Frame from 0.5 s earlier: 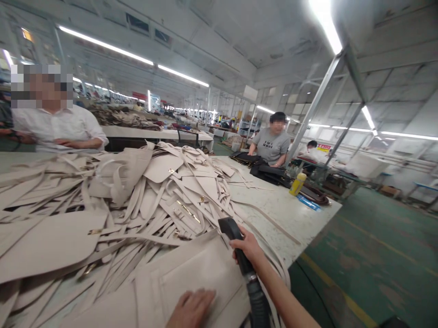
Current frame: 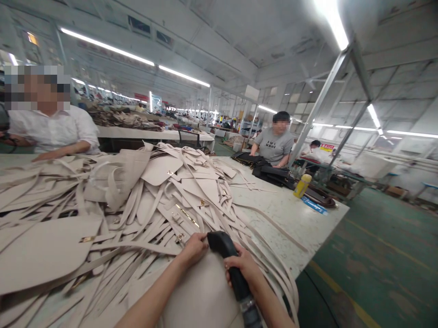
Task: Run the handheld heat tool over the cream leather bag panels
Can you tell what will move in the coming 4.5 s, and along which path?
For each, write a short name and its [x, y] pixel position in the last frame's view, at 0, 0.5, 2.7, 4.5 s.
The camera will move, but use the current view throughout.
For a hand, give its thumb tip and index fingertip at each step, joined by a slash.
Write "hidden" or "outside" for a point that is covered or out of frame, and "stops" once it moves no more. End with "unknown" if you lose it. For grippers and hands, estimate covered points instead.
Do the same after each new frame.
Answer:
black handheld heat tool with hose: [229, 257] [228, 251] [220, 283] outside
cream leather bag panel with zipper and straps: [195, 296] [194, 294] [189, 294] [184, 299]
left hand: [210, 247]/[215, 245] [211, 245]/[215, 240] [214, 233]/[208, 238] outside
right hand: [226, 260]/[224, 240] [224, 257]/[224, 236] [222, 321]/[224, 271] outside

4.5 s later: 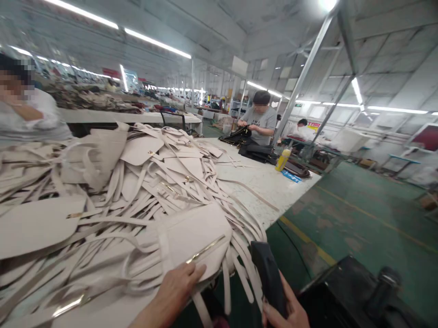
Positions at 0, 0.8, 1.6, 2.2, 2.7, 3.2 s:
black handheld heat tool with hose: [269, 275] [241, 263] [243, 269] [224, 231] [191, 238] [165, 250]
cream leather bag panel with zipper and straps: [168, 251] [155, 255] [157, 256] [158, 267] [151, 284] [147, 293]
left hand: [189, 277]/[205, 266] [198, 252]/[212, 240] [206, 266]/[213, 254] [210, 291]/[218, 275] [214, 294]/[216, 281] [218, 294]/[212, 285]
right hand: [263, 296]/[275, 272] [240, 285]/[245, 256] [247, 298]/[238, 262] [218, 232]/[216, 215] [186, 249]/[182, 226] [159, 255]/[154, 239]

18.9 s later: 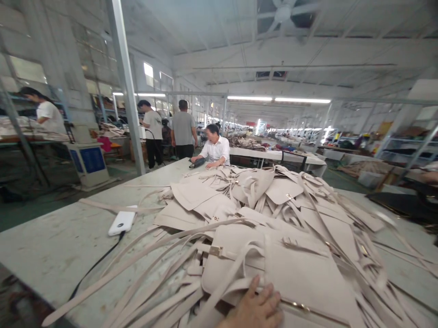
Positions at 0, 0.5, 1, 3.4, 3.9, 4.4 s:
black handheld heat tool with hose: hidden hidden outside [294, 326] [249, 268] [242, 263]
cream leather bag panel with zipper and straps: [274, 273] [264, 268] [263, 272] hidden hidden [240, 303]
left hand: [277, 327]/[282, 315] [253, 313]/[266, 310] outside/[322, 321] unknown

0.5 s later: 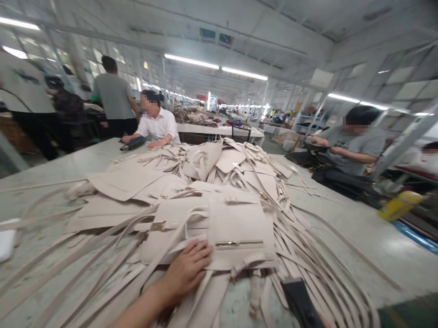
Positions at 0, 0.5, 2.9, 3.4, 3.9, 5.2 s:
black handheld heat tool with hose: hidden [293, 282] [232, 265] [194, 240] [187, 238] outside
cream leather bag panel with zipper and straps: [212, 232] [211, 236] hidden hidden [190, 271] [200, 269]
left hand: [203, 273]/[214, 264] [247, 280]/[253, 250] unknown

